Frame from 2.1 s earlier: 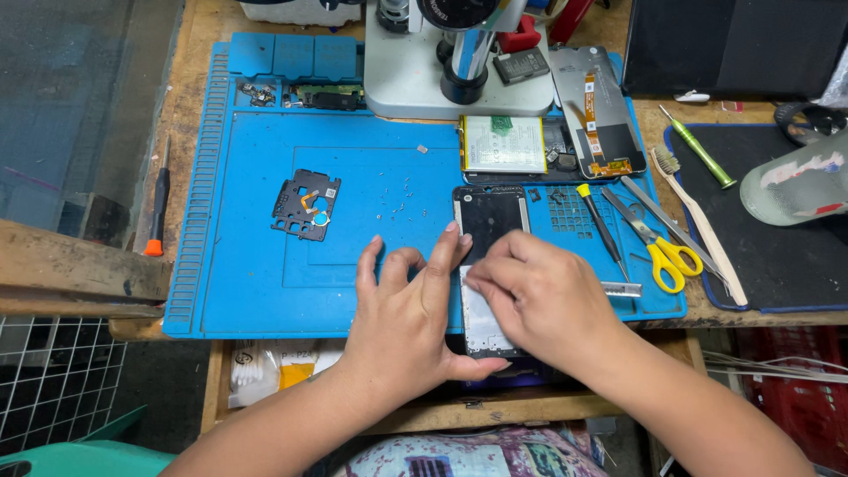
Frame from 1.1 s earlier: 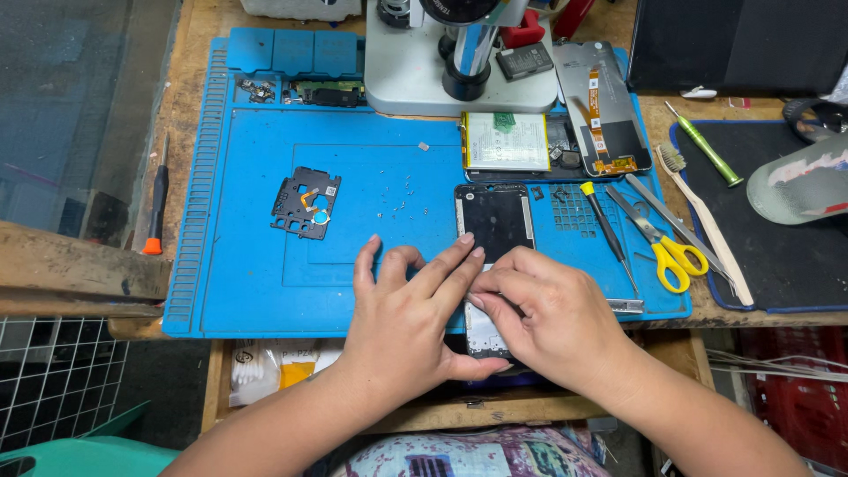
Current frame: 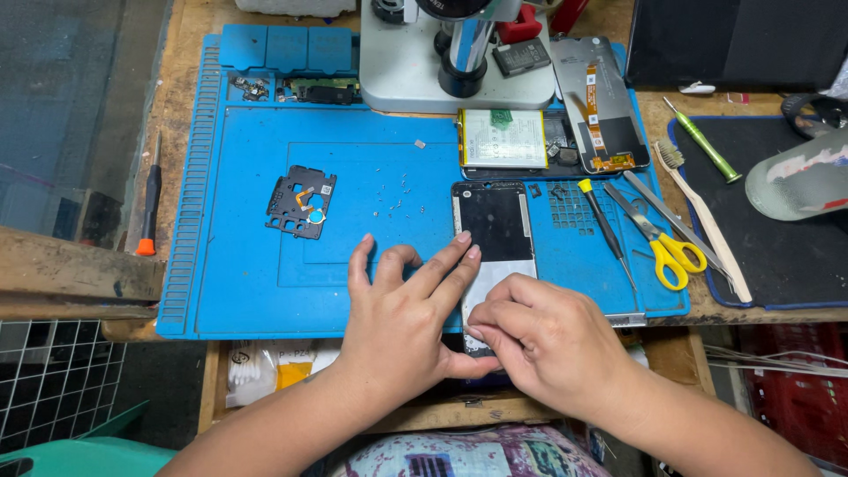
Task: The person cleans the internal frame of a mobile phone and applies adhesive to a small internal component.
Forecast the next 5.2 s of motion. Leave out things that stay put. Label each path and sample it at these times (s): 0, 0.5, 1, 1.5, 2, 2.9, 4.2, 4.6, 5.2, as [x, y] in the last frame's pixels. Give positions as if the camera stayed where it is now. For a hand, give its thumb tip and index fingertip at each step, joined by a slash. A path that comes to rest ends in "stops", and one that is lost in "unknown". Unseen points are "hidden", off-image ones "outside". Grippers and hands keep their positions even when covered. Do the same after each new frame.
silver metal craft knife: [620, 319] [615, 301] [612, 296] [622, 330] [628, 327] [625, 338] [621, 330] [627, 340] [627, 295]
left hand: [498, 364]/[468, 257] [498, 370]/[458, 236] [499, 372]/[450, 231] [496, 370]/[457, 236] [500, 365]/[460, 241] stops
right hand: [481, 329]/[478, 322] [493, 296]/[481, 276] [494, 301]/[475, 280] [492, 349]/[477, 310] [496, 336]/[484, 318] [494, 352]/[477, 317] [496, 341]/[478, 307] [490, 367]/[477, 333] [506, 346]/[486, 329]

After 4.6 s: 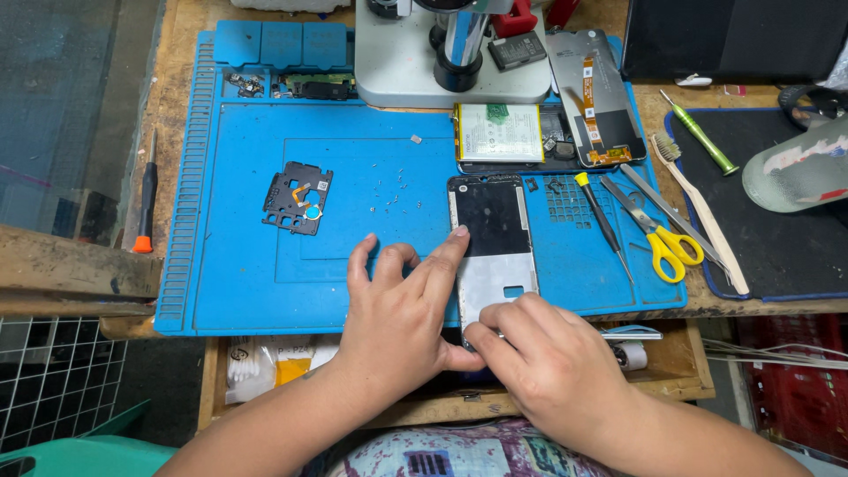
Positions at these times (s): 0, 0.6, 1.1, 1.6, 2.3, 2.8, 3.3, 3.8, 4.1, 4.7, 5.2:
black and silver phone frame: [494, 265] [494, 265] [494, 265] [494, 264] [481, 270] [477, 277] [496, 265] stops
silver metal craft knife: [625, 333] [624, 288] [618, 314] [621, 316] [608, 272] [610, 275] [624, 322] [618, 299] [618, 300] [625, 322] [620, 304]
right hand: [488, 362]/[475, 328] [504, 341]/[484, 324] [488, 317]/[475, 299] [497, 342]/[474, 313] [477, 268]/[468, 254] [483, 275]/[467, 250] [486, 348]/[473, 310] [489, 309]/[474, 290] [491, 309]/[475, 289] [490, 347]/[474, 311] [496, 374]/[482, 346]

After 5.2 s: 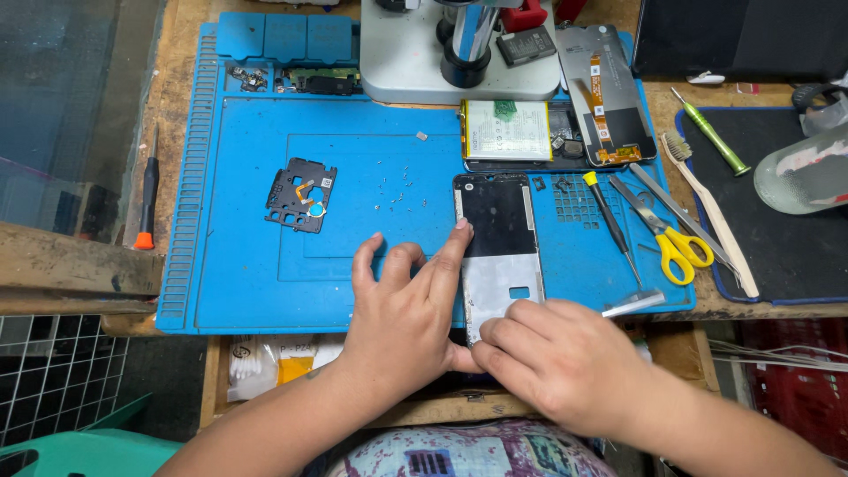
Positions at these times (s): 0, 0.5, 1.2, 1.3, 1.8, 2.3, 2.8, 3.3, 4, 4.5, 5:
black and silver phone frame: [500, 264] [502, 258] [523, 274] [522, 273] [522, 285] [492, 288] [520, 277] [527, 276] stops
silver metal craft knife: [627, 306] [640, 220] [664, 217] [659, 218] [635, 258] [609, 272] [592, 276] [594, 265] [595, 280] stops
left hand: [503, 361]/[459, 226] [499, 415]/[435, 217] [438, 286]/[425, 217] [451, 310]/[436, 222] [462, 346]/[446, 246] [465, 345]/[428, 198] [463, 344]/[415, 189] [462, 338]/[415, 195] [460, 338]/[406, 192] stops
right hand: [500, 375]/[486, 346] [537, 310]/[465, 271] [527, 319]/[492, 224] [524, 321]/[488, 224] [498, 346]/[487, 238] [475, 263]/[468, 250] [458, 257]/[455, 246] [462, 274]/[452, 256] [454, 255]/[456, 246] [453, 261]/[454, 253] [455, 270]/[454, 261]

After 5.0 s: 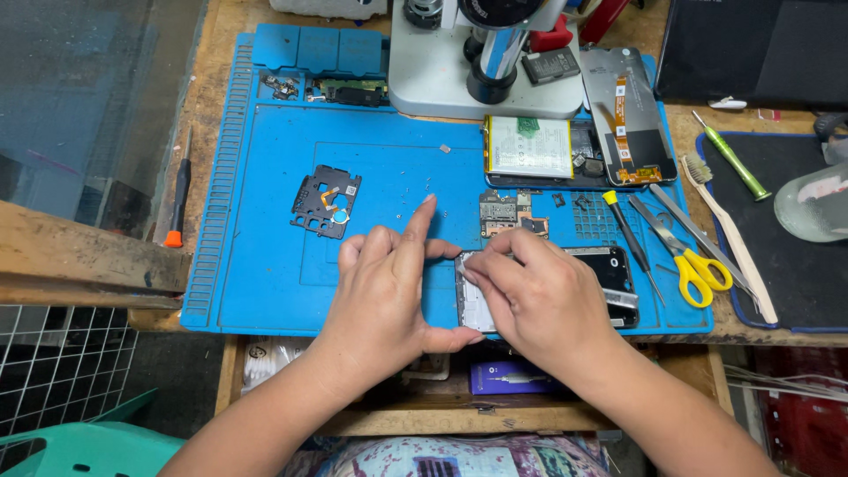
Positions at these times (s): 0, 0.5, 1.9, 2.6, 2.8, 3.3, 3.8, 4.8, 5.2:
right hand: [473, 277]/[473, 268] [487, 303]/[482, 291] [483, 305]/[465, 275] [475, 263]/[472, 248] [473, 266]/[473, 253] [477, 279]/[465, 253] [484, 293]/[475, 280] [471, 278]/[465, 263] [473, 266]/[474, 256]

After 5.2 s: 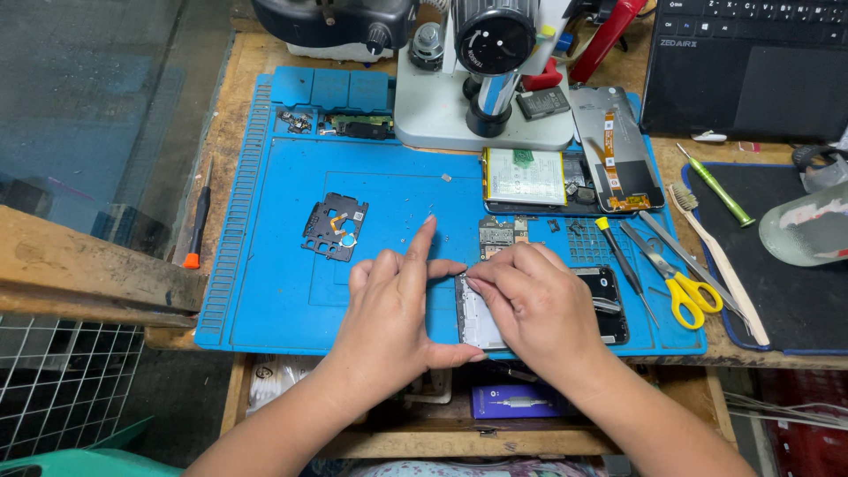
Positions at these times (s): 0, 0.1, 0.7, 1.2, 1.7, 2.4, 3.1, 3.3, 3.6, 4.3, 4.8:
silver metal craft knife: [603, 305] [602, 307] [597, 308] [601, 311] [608, 307] [602, 306] [603, 310] [602, 303] [601, 312] stops
right hand: [475, 285]/[475, 275] [473, 285]/[473, 275] [468, 288]/[462, 270] [471, 322]/[466, 305] [473, 278]/[476, 268] [470, 280]/[473, 270] [469, 280]/[472, 272] [467, 282]/[472, 274] [470, 276]/[472, 266] [468, 276]/[473, 268] [466, 294]/[468, 286]

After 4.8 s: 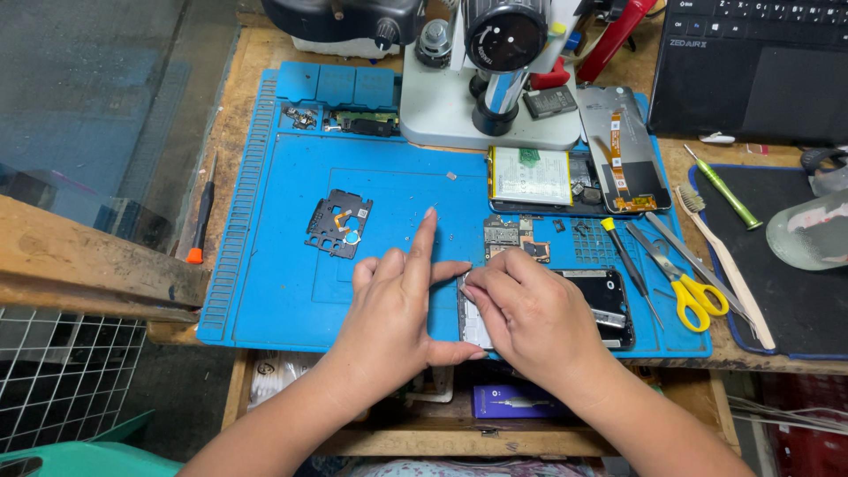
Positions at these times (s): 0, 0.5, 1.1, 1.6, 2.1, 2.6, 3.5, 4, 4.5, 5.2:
silver metal craft knife: [606, 318] [612, 330] [606, 307] [604, 301] [605, 310] [607, 310] [606, 315] [611, 318] [609, 316] [608, 309]
right hand: [471, 292]/[472, 285] [475, 325]/[476, 317] [490, 295]/[473, 268] [488, 309]/[471, 278] [491, 324]/[469, 296] [485, 300]/[474, 284] [487, 302]/[472, 284] [490, 310]/[476, 291] [483, 297]/[479, 284] [484, 310]/[475, 296]

